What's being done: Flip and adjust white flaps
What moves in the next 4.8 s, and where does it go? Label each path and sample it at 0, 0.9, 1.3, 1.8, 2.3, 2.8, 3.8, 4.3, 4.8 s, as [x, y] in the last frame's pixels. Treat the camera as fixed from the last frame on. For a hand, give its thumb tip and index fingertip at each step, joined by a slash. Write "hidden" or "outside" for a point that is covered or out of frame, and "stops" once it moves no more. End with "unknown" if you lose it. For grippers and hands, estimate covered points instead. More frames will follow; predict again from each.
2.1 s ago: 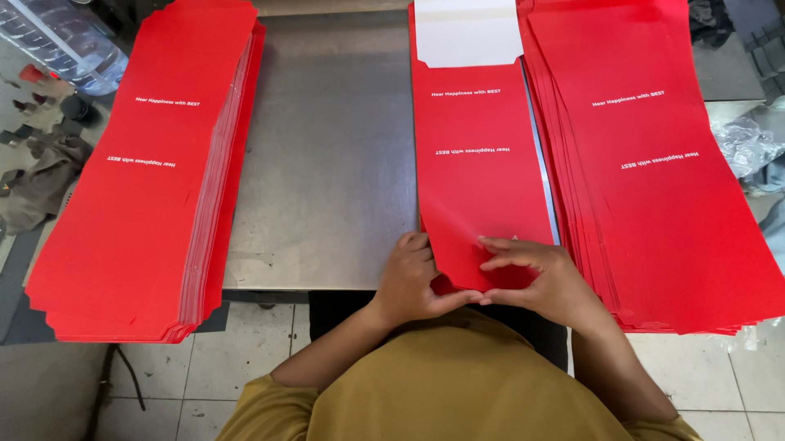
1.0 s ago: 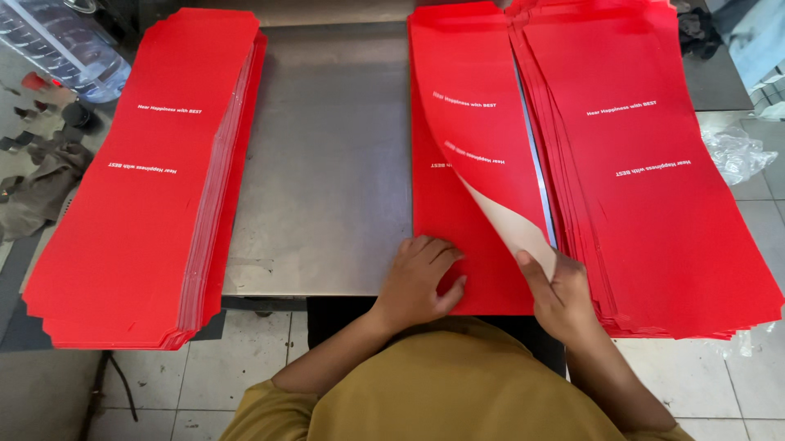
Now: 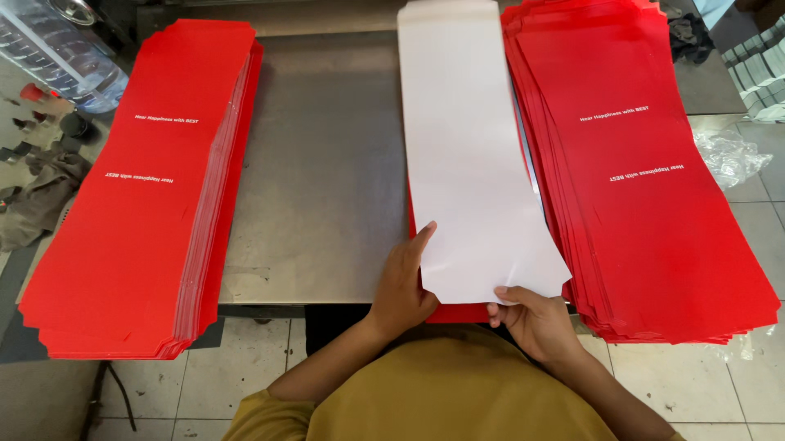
red and white die-cut paper sheet: [469, 149] [456, 104] [451, 100] [451, 97] [452, 95] [455, 94] [443, 59] stops
red and white die-cut paper sheet: [456, 312] [456, 312] [456, 312] [456, 312] [456, 312] [456, 312] [456, 312] [456, 312] [459, 174]
left hand: [424, 288]/[431, 230] [449, 266]/[441, 230] [448, 264]/[439, 228] [447, 263]/[437, 225] [448, 264]/[438, 224] [449, 265]/[439, 224] [450, 264]/[441, 225] [438, 257]/[438, 225] [428, 257]/[427, 226]
right hand: [499, 290]/[501, 300] [495, 247]/[487, 234] [491, 246]/[480, 239] [489, 247]/[477, 241] [490, 247]/[478, 241] [489, 247]/[479, 242] [485, 244]/[481, 215] [462, 272]/[464, 249] [452, 333]/[451, 281]

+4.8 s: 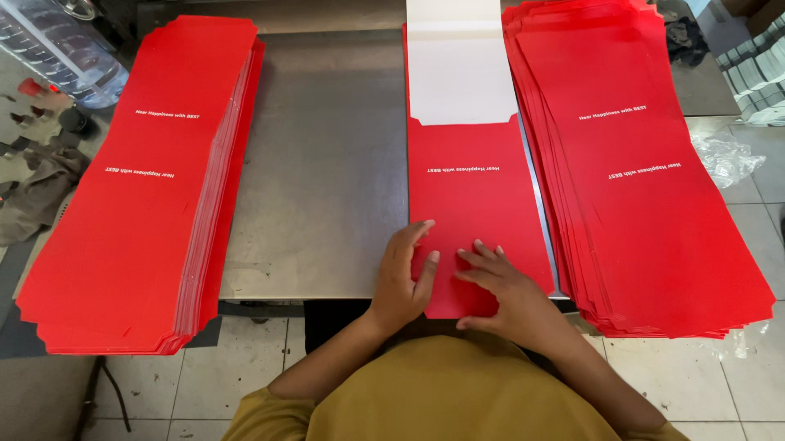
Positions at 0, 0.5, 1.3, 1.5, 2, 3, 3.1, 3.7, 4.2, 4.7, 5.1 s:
red and white die-cut paper sheet: [471, 165] [472, 164] [470, 170] [474, 177] [479, 155] [475, 118] [475, 113] [471, 118] stops
left hand: [433, 253]/[431, 222] [419, 254]/[401, 219] [436, 259]/[422, 217] [435, 259]/[425, 217] [420, 255]/[449, 247] [429, 251]/[449, 235] [432, 248]/[448, 233] [436, 251]/[449, 240] [438, 255]/[450, 248] stops
right hand: [456, 329]/[454, 278] [479, 298]/[464, 251] [511, 298]/[511, 284] [504, 304]/[494, 304] [490, 286]/[480, 290] [497, 231]/[497, 264] [499, 252]/[496, 282] [482, 253]/[474, 250] stops

